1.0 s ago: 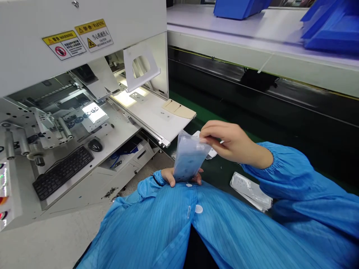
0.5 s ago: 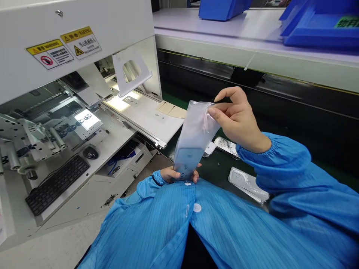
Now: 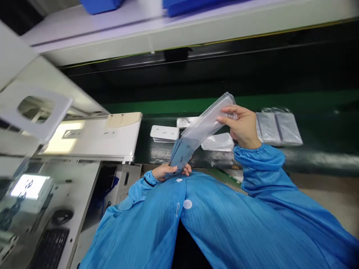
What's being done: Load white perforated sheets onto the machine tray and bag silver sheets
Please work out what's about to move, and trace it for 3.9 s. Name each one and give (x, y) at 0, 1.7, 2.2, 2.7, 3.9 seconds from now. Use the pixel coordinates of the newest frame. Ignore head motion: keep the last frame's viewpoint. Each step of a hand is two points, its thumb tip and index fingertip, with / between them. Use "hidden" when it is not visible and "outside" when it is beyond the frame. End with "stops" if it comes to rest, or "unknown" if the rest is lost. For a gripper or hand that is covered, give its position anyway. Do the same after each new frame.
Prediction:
stack of silver-blue phone back sheets: (182, 154) (217, 162) (197, 166) (191, 156) (188, 122)
bunch of clear plastic sleeves: (206, 124) hidden hidden (262, 182) hidden
left hand: (177, 167)/(190, 170) (225, 178)/(224, 168) (204, 181)/(204, 171) (200, 173)/(201, 156) (160, 171)/(163, 159)

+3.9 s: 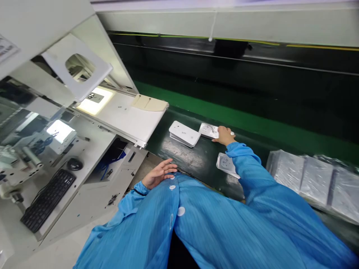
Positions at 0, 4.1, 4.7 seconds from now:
stack of silver-blue phone back sheets: (228, 164) (237, 170) (166, 149)
bunch of clear plastic sleeves: (228, 164) (237, 170) (166, 148)
left hand: (166, 171)/(174, 160) (170, 163)/(171, 161) (168, 171)/(174, 160)
right hand: (211, 140)/(219, 131) (231, 161)/(233, 163) (164, 142)/(160, 130)

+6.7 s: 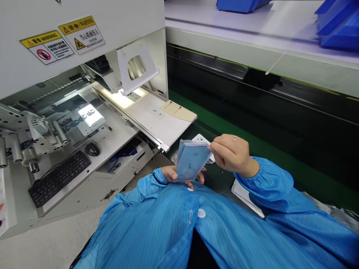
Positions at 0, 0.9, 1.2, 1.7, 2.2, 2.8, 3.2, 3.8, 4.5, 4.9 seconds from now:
stack of silver-blue phone back sheets: (191, 162) (190, 164) (191, 161) (158, 157) (152, 156) (141, 149) (141, 145) (140, 145) (140, 146) (154, 146)
bunch of clear plastic sleeves: (192, 158) (191, 158) (193, 154) (157, 153) (151, 152) (140, 145) (140, 142) (139, 142) (140, 142) (153, 138)
white perforated sheet: (202, 142) (202, 142) (202, 142) (205, 145) (205, 135) (168, 122) (166, 121) (165, 118) (160, 114) (160, 114)
left hand: (175, 178)/(204, 171) (173, 188)/(201, 178) (183, 171)/(199, 177) (158, 162)/(174, 157) (151, 161)/(168, 156) (140, 154)/(155, 149) (140, 150)/(155, 146) (138, 150)/(154, 146) (139, 150)/(156, 148) (148, 155)/(163, 159)
right hand: (211, 146)/(208, 151) (206, 147)/(210, 153) (207, 125)/(208, 135) (201, 153)/(202, 147) (212, 141)/(211, 140) (170, 132)/(169, 126) (160, 133)/(166, 126) (159, 131)/(165, 124) (156, 126)/(159, 125) (156, 126)/(160, 131)

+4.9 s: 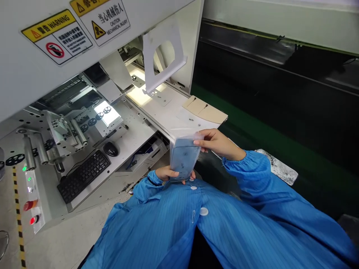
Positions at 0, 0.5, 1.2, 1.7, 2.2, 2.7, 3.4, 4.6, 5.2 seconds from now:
stack of silver-blue phone back sheets: (183, 160) (201, 173) (233, 191) (233, 195) (238, 182) (240, 194) (236, 200) (233, 202) (239, 211)
bunch of clear plastic sleeves: (185, 152) (205, 168) (253, 192) (242, 190) (270, 179) (259, 188) (248, 181) (240, 186) (249, 197)
left hand: (179, 173)/(193, 175) (194, 190)/(211, 187) (211, 222)/(245, 203) (228, 221)/(248, 207) (219, 228)/(243, 200) (218, 202)/(252, 201) (218, 201)/(253, 203) (223, 205)/(250, 211) (227, 220)/(251, 217)
right hand: (193, 143)/(193, 145) (219, 158)/(221, 161) (336, 244)/(315, 243) (289, 212)/(271, 200) outside/(357, 234) (315, 214)/(314, 211) (287, 184)/(283, 188) (283, 197)/(266, 191) (277, 198)/(262, 190)

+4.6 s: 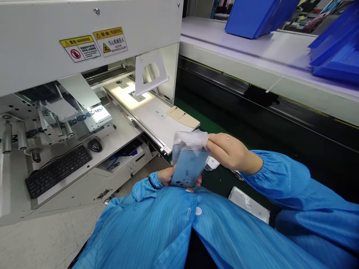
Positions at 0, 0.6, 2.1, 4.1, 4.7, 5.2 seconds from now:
stack of silver-blue phone back sheets: (188, 167) (191, 172) (190, 168) (245, 206) (201, 185) (172, 160)
bunch of clear plastic sleeves: (190, 151) (194, 156) (210, 135) outside hidden hidden
white perforated sheet: hidden hidden (214, 161) (214, 161) (208, 153) (206, 152)
left hand: (179, 166)/(201, 176) (180, 174)/(200, 180) (179, 183)/(201, 176) (248, 225)/(244, 228) (206, 200)/(212, 199) (173, 171)/(183, 173)
right hand: (207, 148)/(201, 148) (200, 145)/(198, 147) (216, 131)/(220, 129) outside (206, 164)/(205, 157) (207, 160)/(205, 158)

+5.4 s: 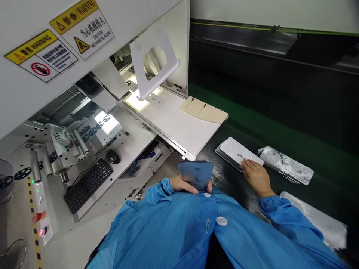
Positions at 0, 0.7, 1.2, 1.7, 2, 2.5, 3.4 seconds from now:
stack of silver-blue phone back sheets: (196, 174) (175, 165) (174, 162) (174, 162) (175, 161) (207, 157) (300, 167)
white perforated sheet: (241, 152) (186, 127) (184, 121) stops
left hand: (198, 194)/(212, 188) (179, 180)/(189, 172) (177, 175)/(188, 169) (177, 177)/(187, 168) (179, 176)/(189, 163) (214, 181)/(215, 174) (241, 197)/(240, 187)
right hand: (242, 164)/(239, 162) (184, 137)/(182, 131) (182, 133)/(181, 126) (181, 131)/(181, 125) (185, 131)/(182, 128) (201, 152)/(205, 137) (298, 176)/(302, 166)

